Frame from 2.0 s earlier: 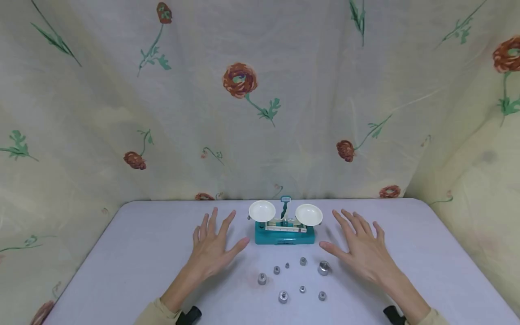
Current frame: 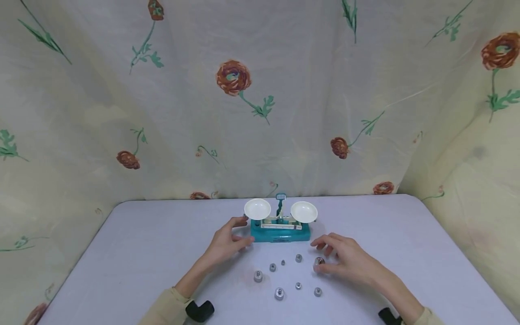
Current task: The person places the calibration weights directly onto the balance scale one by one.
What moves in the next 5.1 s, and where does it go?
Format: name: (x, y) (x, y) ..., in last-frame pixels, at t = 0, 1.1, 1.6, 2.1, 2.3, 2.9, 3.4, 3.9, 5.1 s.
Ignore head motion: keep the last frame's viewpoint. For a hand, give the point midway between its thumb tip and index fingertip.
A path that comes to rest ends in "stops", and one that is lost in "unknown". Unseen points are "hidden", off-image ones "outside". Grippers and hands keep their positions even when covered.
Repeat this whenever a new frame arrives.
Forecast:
large silver calibration weight: (319, 265) (319, 265) (319, 264) (319, 264) (319, 263) (319, 256) (319, 247) (320, 236) (318, 219)
right hand: (314, 251) (315, 259) (316, 260) (316, 260) (316, 260) (316, 254) (316, 244) (318, 232) (317, 216)

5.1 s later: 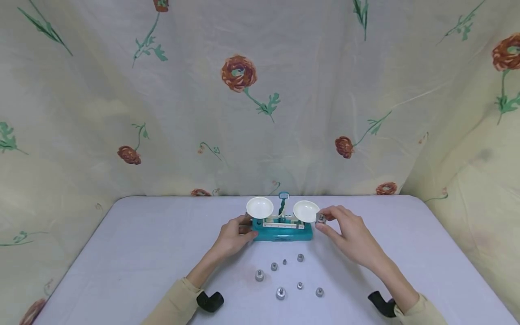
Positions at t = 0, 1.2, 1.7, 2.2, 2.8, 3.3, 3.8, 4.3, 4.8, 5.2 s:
large silver calibration weight: (321, 218) (311, 206) (308, 206) (309, 207) stops
right hand: (320, 216) (311, 205) (309, 204) (309, 205) (309, 207) (309, 206) (310, 205) (310, 206) (312, 204) (318, 202)

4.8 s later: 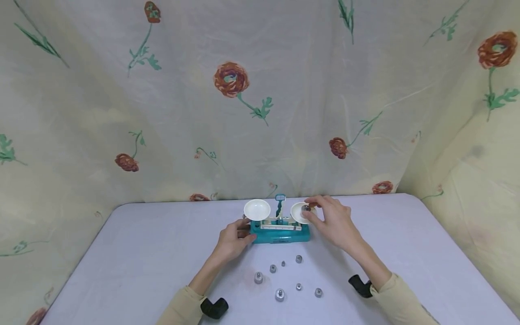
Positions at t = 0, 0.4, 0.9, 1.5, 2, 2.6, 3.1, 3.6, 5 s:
right hand: (308, 205) (314, 203) (323, 207) (322, 221) (314, 232) (306, 243) (302, 250) stops

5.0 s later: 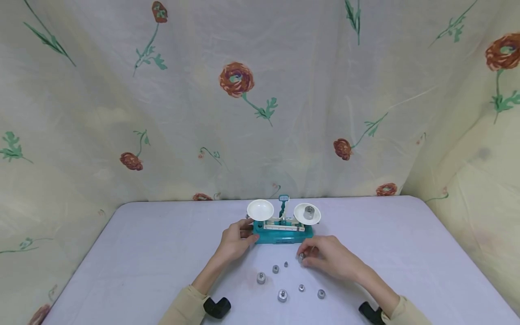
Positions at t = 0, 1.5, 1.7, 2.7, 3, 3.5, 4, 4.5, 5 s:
small silver calibration weight: (301, 257) (305, 240) (306, 235) (308, 217) stops
right hand: (302, 253) (306, 236) (308, 233) (311, 214) stops

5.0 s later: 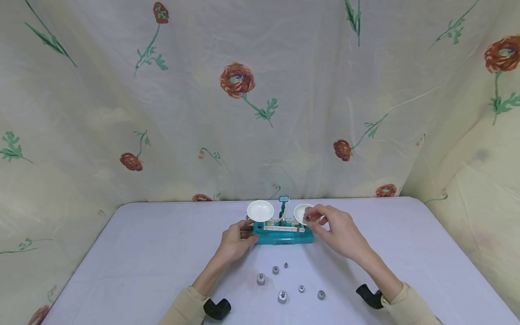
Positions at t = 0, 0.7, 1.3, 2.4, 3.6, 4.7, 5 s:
tiny silver calibration weight: (286, 265) (286, 265) (286, 265) (286, 265) (287, 267) (296, 250) (299, 243)
right hand: (310, 217) (304, 228) (296, 243) (290, 261) (290, 261) (299, 244) (301, 238)

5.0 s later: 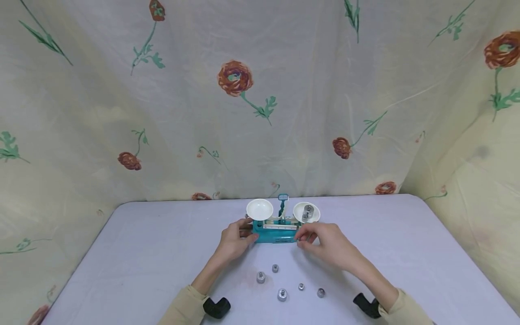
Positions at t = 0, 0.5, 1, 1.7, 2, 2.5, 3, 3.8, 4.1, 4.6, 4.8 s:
tiny silver calibration weight: (298, 241) (304, 231) (308, 224) (310, 218) (310, 219) (309, 219) hidden hidden (310, 218) stops
right hand: (301, 237) (307, 227) (310, 220) (312, 216) (312, 216) (313, 216) (311, 219) (301, 232) (292, 245) (285, 256) (284, 258)

